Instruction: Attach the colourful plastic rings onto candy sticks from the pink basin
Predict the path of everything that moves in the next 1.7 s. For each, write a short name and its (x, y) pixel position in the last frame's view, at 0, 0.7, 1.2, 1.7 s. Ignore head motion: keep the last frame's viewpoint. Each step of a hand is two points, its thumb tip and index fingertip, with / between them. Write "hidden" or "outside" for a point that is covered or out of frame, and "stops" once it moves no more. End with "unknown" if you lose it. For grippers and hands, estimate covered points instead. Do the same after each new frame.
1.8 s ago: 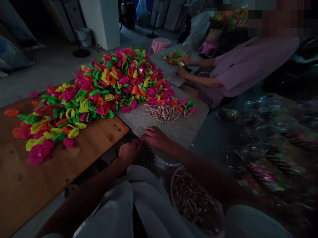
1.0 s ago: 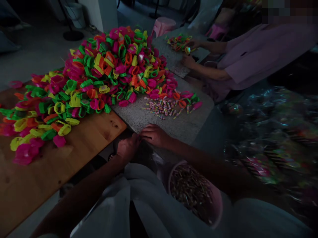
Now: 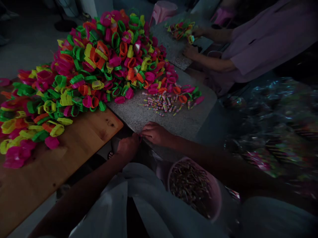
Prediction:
left hand: (138, 138)/(134, 139) (138, 137)/(134, 134) (101, 109)/(95, 102) (93, 123)/(95, 114)
right hand: (141, 136)/(140, 137) (145, 132)/(147, 133) unknown

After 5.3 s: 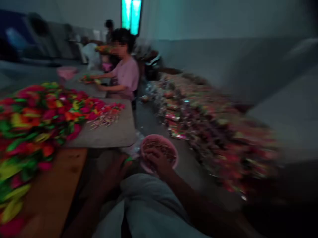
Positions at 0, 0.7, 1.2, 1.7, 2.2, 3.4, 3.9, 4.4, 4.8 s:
green plastic ring: (128, 161) (95, 164) (96, 158) (93, 157) (93, 159) hidden hidden hidden (100, 130)
pink plastic ring: hidden hidden hidden hidden hidden hidden hidden (35, 191) (57, 178)
wrapped candy stick: hidden hidden hidden hidden hidden hidden hidden (88, 135) (65, 167)
left hand: (126, 164)/(126, 164) (102, 168)/(104, 160) (102, 162)/(103, 158) (100, 161)/(101, 160) (102, 161)/(103, 161) (95, 166)/(93, 163) (45, 174)/(46, 170) (41, 192)/(46, 191) (61, 180)/(65, 178)
right hand: (144, 156)/(143, 155) (103, 158)/(102, 158) (105, 155)/(102, 155) (103, 154)/(100, 155) (102, 157)/(101, 159) unknown

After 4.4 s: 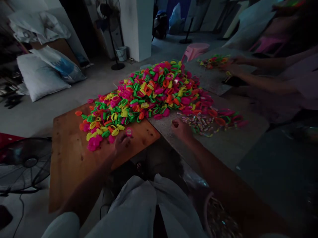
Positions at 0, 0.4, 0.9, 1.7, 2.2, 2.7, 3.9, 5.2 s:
pink plastic ring: (129, 133) (140, 139) (145, 145) (147, 144) (144, 141) (143, 144) (144, 151) hidden
wrapped candy stick: (174, 123) (148, 139) (148, 134) (152, 138) (152, 139) (152, 141) (154, 148) hidden
left hand: (130, 136)/(131, 137) (141, 144)/(142, 143) (144, 152)/(145, 151) (146, 150)/(148, 146) (145, 142)/(144, 143) (146, 145)/(146, 146) (147, 154)/(147, 150) (124, 131)/(126, 126)
right hand: (172, 125)/(172, 125) (148, 140)/(152, 140) (148, 137)/(147, 132) (152, 138)/(152, 136) (152, 140)/(151, 138) (150, 142)/(148, 139) (152, 149)/(147, 148) (196, 120)/(195, 118)

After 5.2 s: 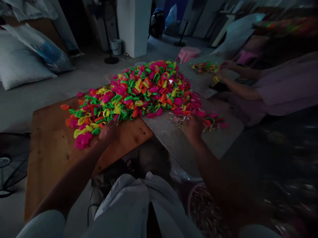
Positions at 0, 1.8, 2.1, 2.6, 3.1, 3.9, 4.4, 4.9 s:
yellow plastic ring: hidden (114, 135) (114, 138) (116, 134) (121, 134) (120, 141) (118, 140) (124, 146)
wrapped candy stick: hidden hidden (147, 126) (134, 141) (129, 142) (132, 140) (138, 138) (133, 142)
left hand: (117, 129)/(119, 123) (116, 136)/(111, 134) (114, 138)/(115, 135) (119, 133)/(128, 132) (126, 136)/(131, 132) (125, 142)/(124, 140) (122, 146)/(124, 148) (129, 149)/(129, 146)
right hand: (187, 120)/(186, 118) (165, 122)/(164, 122) (147, 125)/(149, 125) (131, 139)/(134, 138) (125, 142)/(125, 139) (127, 143)/(126, 139) (133, 138)/(132, 136) (132, 141)/(133, 140)

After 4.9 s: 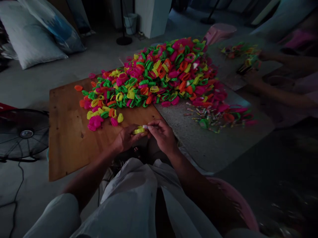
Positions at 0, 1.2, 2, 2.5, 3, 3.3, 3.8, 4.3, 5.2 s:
yellow plastic ring: (140, 130) (141, 134) (144, 135) (167, 123) (220, 107) stops
wrapped candy stick: (149, 127) (152, 132) (152, 135) (180, 125) hidden hidden hidden hidden hidden
pink plastic ring: hidden hidden hidden hidden hidden hidden hidden (167, 117) (160, 130)
wrapped candy stick: hidden hidden hidden hidden hidden (185, 111) (175, 131) (172, 120) (168, 135)
left hand: (144, 134)/(142, 131) (146, 137)/(143, 136) (151, 138)/(150, 136) (151, 135)/(149, 127) (130, 118)/(130, 116) (156, 108)/(158, 104) (166, 102)/(166, 98) (166, 121)/(165, 112) (157, 134)/(163, 124)
right hand: (149, 126)/(148, 125) (150, 131)/(146, 131) (152, 134)/(150, 134) (182, 122)/(178, 124) (195, 112)/(191, 110) (183, 113)/(180, 113) (173, 132)/(172, 132) (169, 121)/(167, 120) (166, 136)/(164, 135)

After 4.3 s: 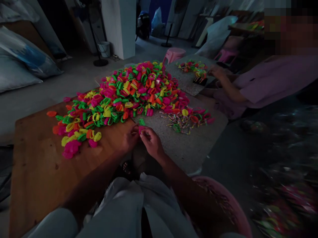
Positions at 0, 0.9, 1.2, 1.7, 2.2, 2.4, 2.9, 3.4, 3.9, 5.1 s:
pink plastic ring: (141, 131) (131, 147) (130, 148) (118, 144) (125, 144) (129, 143) (126, 143) (130, 144) (127, 148) (131, 152)
wrapped candy stick: (144, 133) (139, 150) (135, 147) (131, 144) (132, 141) (136, 139) (138, 139) (137, 142) (136, 145) (140, 150)
left hand: (141, 134)/(140, 126) (128, 151)/(132, 140) (132, 155)/(133, 143) (122, 150)/(117, 138) (132, 148)/(129, 138) (130, 149)/(126, 134) (128, 150)/(125, 145) (131, 149)/(132, 145) (130, 149)/(131, 148) (134, 156)/(134, 155)
right hand: (142, 135)/(141, 133) (137, 151)/(136, 150) (132, 147)/(133, 147) (128, 147)/(128, 144) (130, 143)/(130, 141) (133, 141)/(134, 139) (136, 143)/(137, 139) (133, 143)/(134, 140) (133, 147)/(130, 145) (136, 153)/(133, 154)

